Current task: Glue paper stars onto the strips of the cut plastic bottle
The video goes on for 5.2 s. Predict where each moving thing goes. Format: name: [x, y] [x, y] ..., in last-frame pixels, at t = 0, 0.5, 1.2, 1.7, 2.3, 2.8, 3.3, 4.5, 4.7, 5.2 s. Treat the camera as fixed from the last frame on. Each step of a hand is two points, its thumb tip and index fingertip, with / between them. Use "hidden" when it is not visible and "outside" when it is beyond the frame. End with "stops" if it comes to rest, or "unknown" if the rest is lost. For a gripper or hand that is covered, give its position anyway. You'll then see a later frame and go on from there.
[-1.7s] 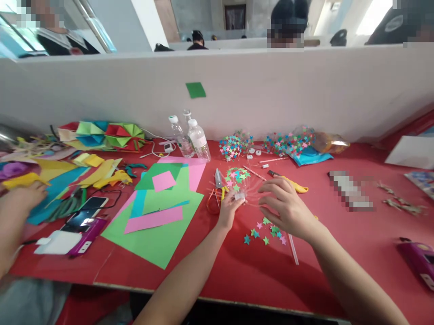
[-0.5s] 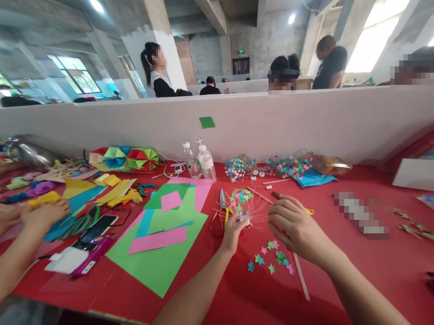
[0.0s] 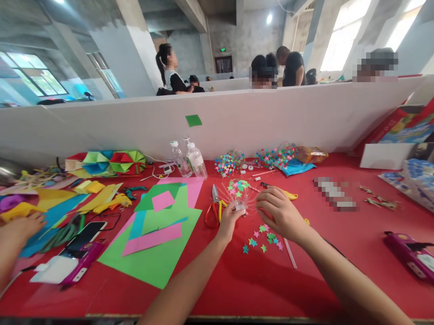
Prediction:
cut clear plastic bottle with paper stars: [239, 198] [228, 198] [248, 178] [243, 178] [249, 180] stops
left hand: [244, 208]/[243, 205] [236, 208]/[234, 204] [253, 192]/[249, 187] [250, 191]/[247, 186] [256, 196]/[253, 189] [259, 196]/[256, 191] [259, 198]/[254, 190] [258, 196]/[255, 191] [257, 197]/[254, 192] [253, 195]/[248, 190]
right hand: [259, 209]/[255, 211] [253, 205]/[249, 207] [279, 191]/[274, 190] [263, 197]/[260, 197] [258, 195]/[256, 196] [260, 193]/[258, 193] [261, 193]/[260, 196] [267, 190]/[264, 186] [269, 189]/[265, 188] [269, 189]/[266, 189]

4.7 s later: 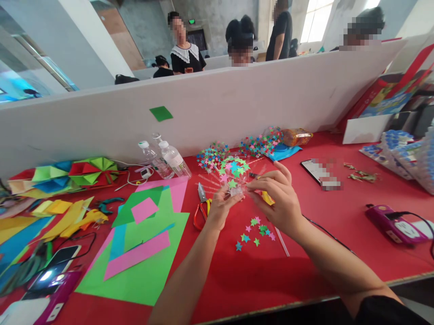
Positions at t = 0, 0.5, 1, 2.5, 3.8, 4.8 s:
right hand: [253, 190]/[247, 190] [252, 190]/[248, 191] [252, 190]/[246, 189] [255, 190]/[247, 187] [253, 194]/[250, 192] [247, 195]/[242, 197]

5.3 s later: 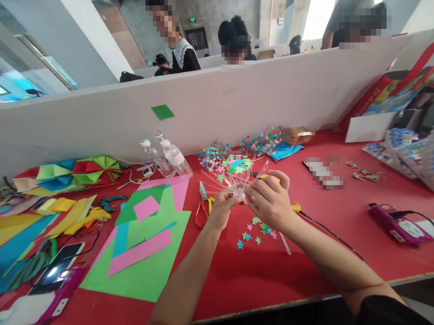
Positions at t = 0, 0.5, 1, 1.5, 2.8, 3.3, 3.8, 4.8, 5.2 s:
left hand: [244, 196]/[243, 194] [242, 195]/[243, 185] [243, 195]/[243, 188] [243, 195]/[242, 188] [239, 196]/[237, 190] [238, 195]/[235, 189] [240, 195]/[239, 186] [244, 198]/[241, 190] [242, 195]/[240, 185]
right hand: [248, 191]/[246, 194] [253, 191]/[251, 183] [253, 192]/[248, 184] [255, 192]/[247, 192] [256, 193]/[251, 189] [257, 196]/[254, 195] [242, 201]/[244, 197] [249, 193]/[242, 195] [245, 197]/[245, 197]

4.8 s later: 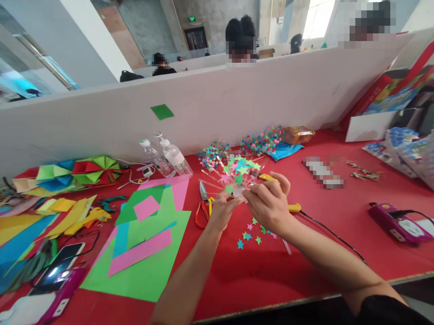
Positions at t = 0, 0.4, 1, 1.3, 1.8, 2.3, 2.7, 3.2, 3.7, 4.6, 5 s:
cut clear plastic bottle with paper stars: [239, 180] [236, 179] [233, 178] [230, 178] [229, 177] [231, 176] [233, 179] [239, 178] stops
left hand: [245, 197]/[242, 189] [243, 195]/[240, 185] [241, 194]/[239, 186] [238, 193]/[238, 184] [236, 192]/[238, 183] [237, 192]/[238, 185] [247, 197]/[241, 188] [245, 196]/[243, 190] stops
right hand: [249, 193]/[243, 195] [246, 197]/[246, 196] [266, 188]/[264, 189] [267, 187]/[262, 185] [261, 191]/[256, 179] [248, 191]/[247, 194] [248, 193]/[247, 194] [247, 192]/[247, 196] [249, 192]/[248, 196] [255, 191]/[255, 187] [256, 193]/[249, 190]

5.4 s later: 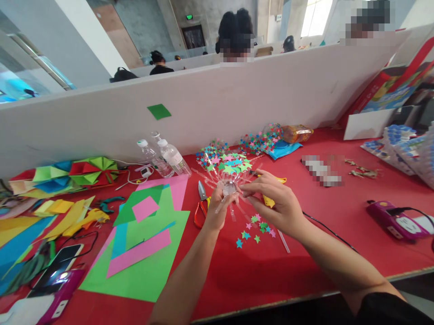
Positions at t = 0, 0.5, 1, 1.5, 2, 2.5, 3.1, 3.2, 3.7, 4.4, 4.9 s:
cut clear plastic bottle with paper stars: [231, 178] [231, 179] [230, 179] [229, 181] [229, 183] [223, 184] [221, 182] [223, 181] [229, 177] [221, 196] [212, 204]
left hand: [236, 194]/[235, 186] [238, 195]/[237, 186] [239, 195]/[236, 187] [237, 194]/[233, 186] [243, 196]/[235, 194] [234, 193]/[233, 192] [233, 191]/[235, 195] [233, 191]/[235, 195] [236, 192]/[235, 183] [231, 210]/[227, 201] [223, 211]/[219, 205]
right hand: [251, 197]/[240, 192] [251, 192]/[244, 194] [251, 192]/[245, 187] [250, 196]/[250, 193] [247, 199]/[245, 200] [263, 187]/[259, 187] [257, 193]/[250, 190] [256, 194]/[250, 194] [250, 196]/[248, 201] [275, 199]/[272, 197] [269, 207]/[266, 206]

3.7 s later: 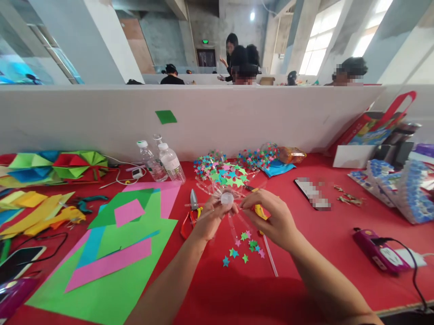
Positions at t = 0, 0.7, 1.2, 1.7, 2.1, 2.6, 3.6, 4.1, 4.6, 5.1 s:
cut clear plastic bottle with paper stars: [227, 188] [215, 207] [204, 214] [207, 213] [219, 217] [220, 220] [228, 226] stops
left hand: [232, 204]/[232, 195] [223, 223]/[220, 213] [215, 224]/[211, 216] [216, 225]/[213, 218] [225, 230]/[223, 219] [225, 231]/[223, 224] [232, 238]/[230, 231] [234, 240]/[233, 235] [232, 241]/[232, 235] [231, 239]/[230, 231]
right hand: [247, 209]/[245, 213] [269, 215]/[266, 213] [262, 224]/[258, 223] [256, 227]/[253, 228] [250, 224]/[247, 224] [238, 240]/[235, 234] [241, 236]/[239, 237] [246, 239]/[244, 232] [244, 242]/[238, 234] [243, 245]/[238, 240]

